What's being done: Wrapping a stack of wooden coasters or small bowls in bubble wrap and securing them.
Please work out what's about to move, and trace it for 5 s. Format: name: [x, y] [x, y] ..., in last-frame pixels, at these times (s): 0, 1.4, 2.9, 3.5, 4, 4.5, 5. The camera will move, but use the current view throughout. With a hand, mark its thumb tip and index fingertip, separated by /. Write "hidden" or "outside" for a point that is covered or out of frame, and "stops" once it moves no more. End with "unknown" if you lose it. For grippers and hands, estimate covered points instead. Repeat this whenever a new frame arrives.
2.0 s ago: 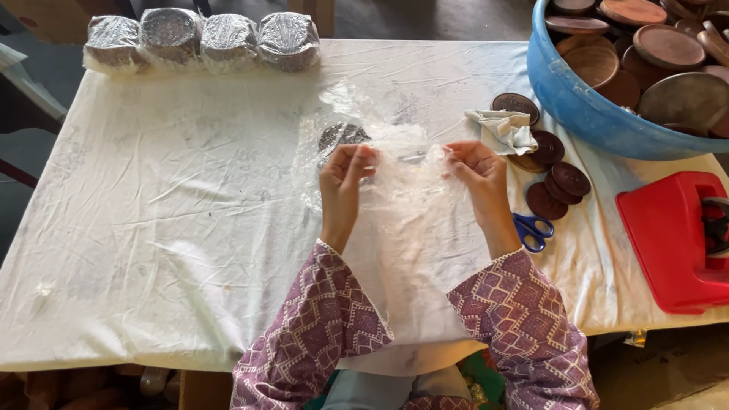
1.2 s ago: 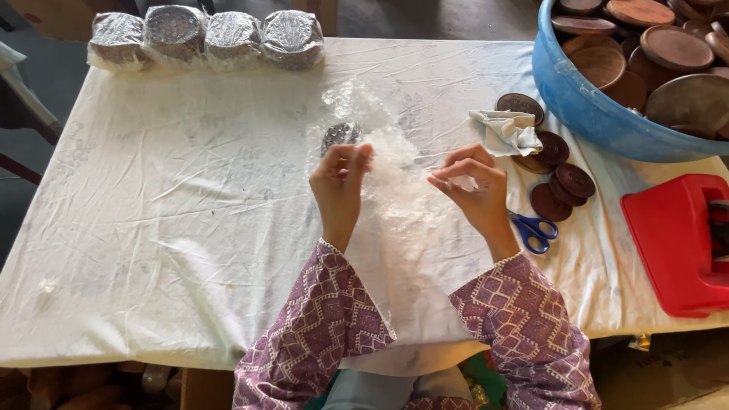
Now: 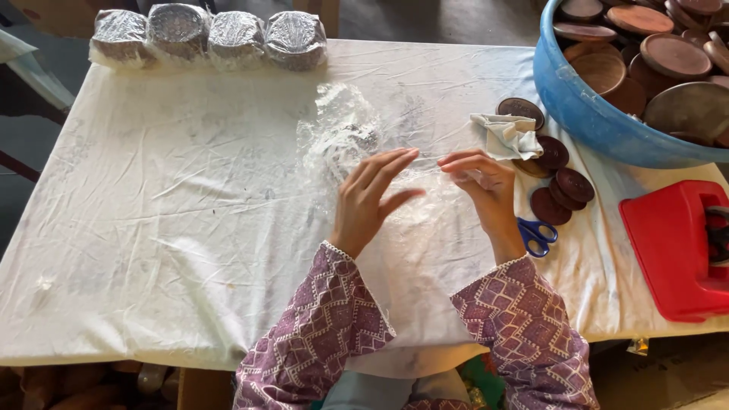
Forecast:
clear bubble wrap sheet: [382, 171] [337, 219] [336, 226] [334, 226] [341, 219] stops
left hand: [417, 185]/[412, 154] [374, 157]/[369, 158] [365, 143]/[365, 143] [405, 164]/[405, 166] [416, 172]/[416, 168] [422, 177]/[420, 166] [414, 173]/[406, 164]
right hand: [451, 174]/[446, 168] [427, 256]/[423, 238] [429, 168]/[431, 158] [397, 191]/[402, 185] [444, 159]/[438, 154] [429, 175]/[424, 167] [422, 181]/[419, 169]

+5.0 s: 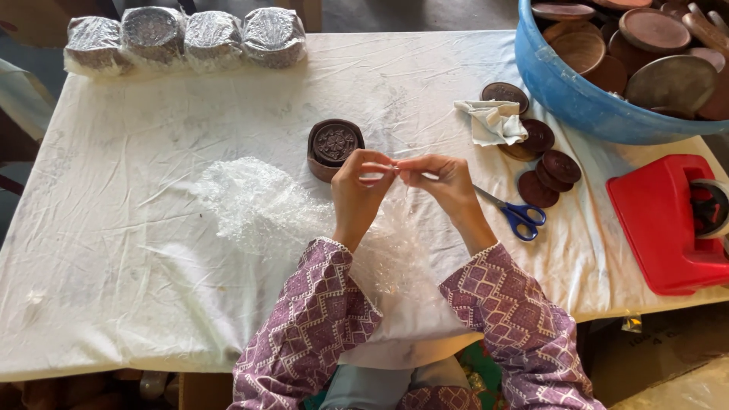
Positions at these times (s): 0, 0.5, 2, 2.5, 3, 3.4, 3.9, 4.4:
clear bubble wrap sheet: [325, 222] [313, 225] [314, 224] [309, 227] [301, 227] [311, 224] [355, 238] [372, 219]
left hand: [395, 168]/[386, 160] [423, 193]/[421, 189] [429, 199]/[425, 197] [430, 202]/[429, 201] [427, 201]/[424, 201] [420, 185]/[415, 185] [407, 244]/[396, 219] [369, 182]/[371, 167]
right hand: [404, 176]/[401, 163] [621, 198]/[623, 202] [694, 362]/[682, 353] [559, 381]/[560, 362] [530, 399]/[523, 383] [436, 262]/[411, 239] [400, 210]/[396, 204] [462, 182]/[420, 171]

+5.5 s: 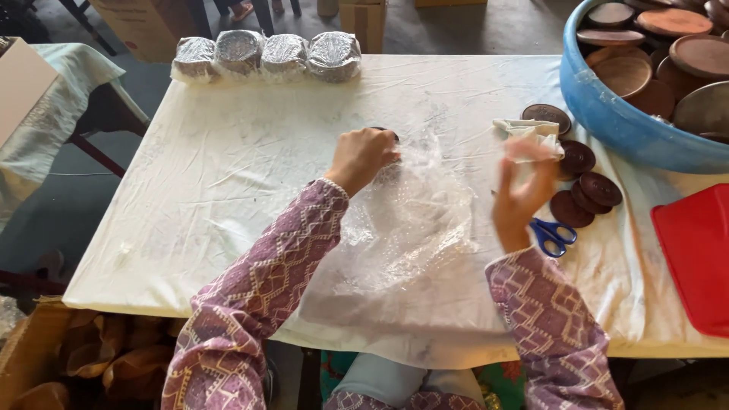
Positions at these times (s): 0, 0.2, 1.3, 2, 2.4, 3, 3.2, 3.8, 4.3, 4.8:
clear bubble wrap sheet: [404, 211] [403, 209] [414, 196] [395, 207] [380, 203] [379, 209] [377, 206] [374, 207] stops
left hand: [403, 155]/[386, 152] [408, 147]/[397, 141] [305, 164]/[287, 152] [340, 176]/[316, 154] [327, 173]/[309, 159] [328, 165]/[305, 161] [312, 160]/[293, 159] [318, 160]/[307, 149] [312, 158]/[310, 159] [324, 169]/[318, 163]
right hand: [493, 161]/[496, 152] [396, 231]/[401, 176] [442, 221]/[454, 164] [340, 184]/[329, 119] [358, 132]/[358, 130] [344, 159]/[347, 150] [366, 140]/[366, 129] [355, 141]/[355, 137] [362, 133]/[362, 82] [322, 165]/[323, 157]

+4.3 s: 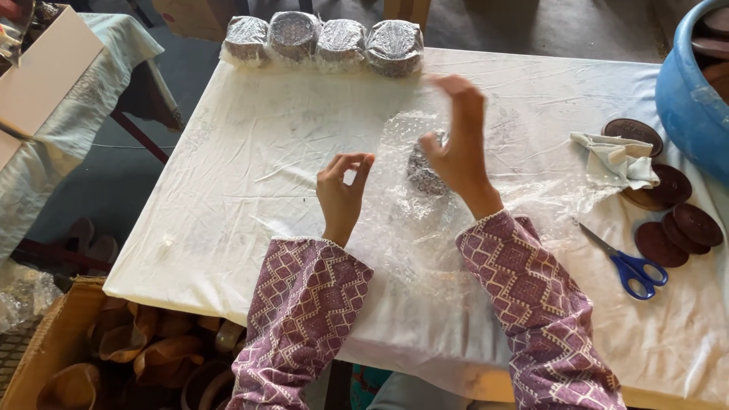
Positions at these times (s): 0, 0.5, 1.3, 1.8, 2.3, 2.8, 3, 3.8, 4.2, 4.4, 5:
clear bubble wrap sheet: [431, 216] [433, 222] [434, 223] [436, 218] [458, 206] [453, 209] [445, 207] [426, 216] [423, 218] stops
left hand: [373, 157]/[368, 157] [384, 170]/[378, 163] [389, 173]/[378, 173] [394, 186]/[394, 178] [409, 194]/[407, 187] [376, 172]/[368, 165] [359, 163]/[354, 161] [374, 167]/[377, 158] [353, 153]/[361, 153] [359, 156]/[365, 156] [369, 168]/[363, 167]
right hand: [431, 133]/[442, 76] [384, 167]/[386, 158] [391, 163]/[397, 161] [401, 149]/[409, 152] [498, 84]/[497, 88] [582, 73]/[578, 81] [603, 60]/[594, 64] [382, 162]/[380, 158] [401, 138]/[392, 135] [381, 168]/[377, 152] [385, 166]/[376, 154]

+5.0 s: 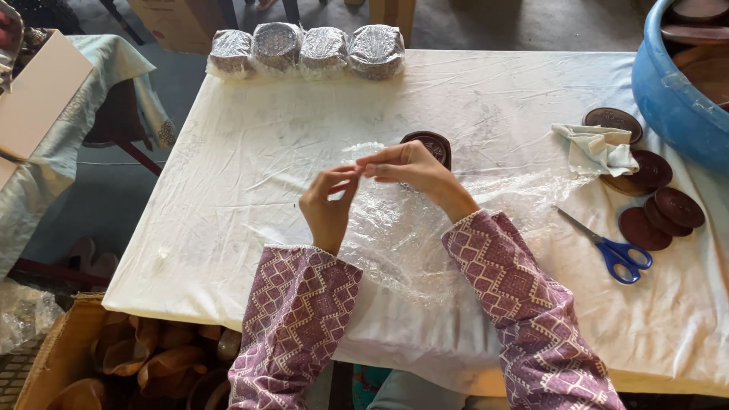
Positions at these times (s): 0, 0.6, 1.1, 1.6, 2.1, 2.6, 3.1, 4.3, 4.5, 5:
clear bubble wrap sheet: [410, 222] [412, 222] [412, 222] [443, 220] [438, 214] [432, 218] [450, 233] [445, 219] [443, 215] [451, 222]
wooden coaster set in holder: [426, 155] [426, 155] [431, 162] [522, 120] [567, 182] [566, 121] [547, 137] stops
left hand: [357, 175]/[352, 173] [267, 164]/[254, 165] [403, 206]/[393, 167] [421, 225]/[405, 178] [494, 248]/[489, 194] [438, 288]/[451, 277] [451, 259]/[458, 248] [445, 245]/[439, 190] [403, 187]/[393, 155] [475, 276]/[473, 214]
right hand: [373, 172]/[363, 160] [444, 138]/[450, 125] [445, 139]/[447, 136] [563, 89]/[560, 87] [604, 149]/[605, 142] [605, 100]/[610, 100] [553, 195]/[520, 150] [464, 266]/[456, 207] [484, 259]/[475, 198] [543, 187]/[567, 165]

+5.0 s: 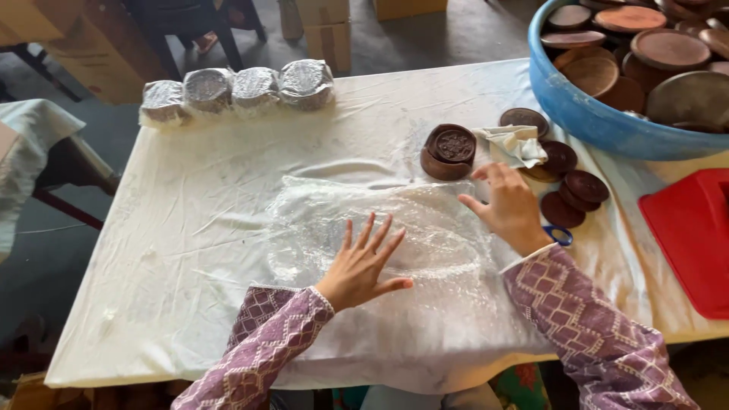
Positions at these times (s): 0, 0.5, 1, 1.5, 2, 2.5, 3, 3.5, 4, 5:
clear bubble wrap sheet: [382, 237] [398, 232] [349, 236] [342, 233] [343, 219] [347, 228] [360, 226] stops
wooden coaster set in holder: [448, 153] [448, 153] [444, 155] [439, 140] [311, 308] [409, 203] [409, 210] [395, 215] [397, 225] [393, 222]
left hand: [409, 285]/[401, 226] [412, 272]/[399, 211] [409, 248]/[396, 225] [385, 244]/[387, 244] [401, 251]/[406, 210] [421, 271]/[391, 200] [387, 231]/[377, 202] [394, 234]/[392, 207] [392, 226]/[380, 203] [362, 205]/[351, 189]
right hand: [459, 193]/[474, 170] [500, 192]/[499, 186] [457, 186]/[448, 131] [437, 174]/[453, 111] [338, 350]/[303, 256] [414, 235]/[425, 167] [416, 246]/[423, 174] [421, 245]/[418, 168] [420, 222]/[408, 185] [423, 210]/[415, 196]

